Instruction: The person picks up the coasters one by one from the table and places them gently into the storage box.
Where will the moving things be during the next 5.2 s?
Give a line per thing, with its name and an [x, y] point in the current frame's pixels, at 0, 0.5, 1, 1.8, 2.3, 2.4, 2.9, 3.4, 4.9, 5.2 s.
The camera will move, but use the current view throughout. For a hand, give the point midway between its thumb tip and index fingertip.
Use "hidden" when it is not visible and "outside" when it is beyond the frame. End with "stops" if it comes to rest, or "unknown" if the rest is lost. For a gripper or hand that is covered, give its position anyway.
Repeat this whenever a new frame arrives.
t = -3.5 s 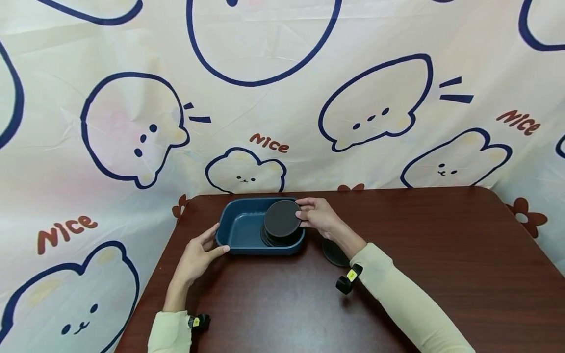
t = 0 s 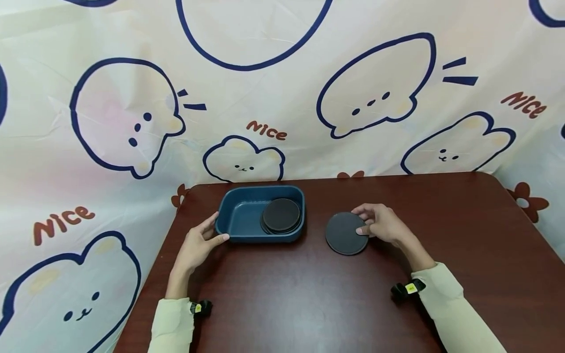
dark round coaster: [347, 233] [347, 232] [347, 227] [349, 207] [347, 202] [346, 201] [340, 199] [333, 198] [312, 198] [308, 198]
right hand: [349, 222] [350, 221] [352, 216] [357, 201] [356, 196] [355, 195] [349, 191] [342, 191] [322, 189] [317, 190]

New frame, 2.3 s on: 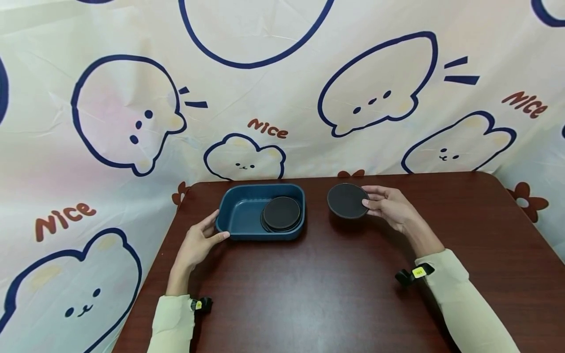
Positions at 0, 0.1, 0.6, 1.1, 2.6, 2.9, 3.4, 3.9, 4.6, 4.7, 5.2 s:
dark round coaster: [348, 201] [346, 200] [341, 198] [334, 196] [313, 197] [309, 197] [300, 200] [293, 202] [288, 202] [288, 201] [284, 203]
right hand: [356, 195] [355, 193] [350, 190] [342, 189] [322, 188] [317, 189] [308, 192] [302, 192] [296, 192] stops

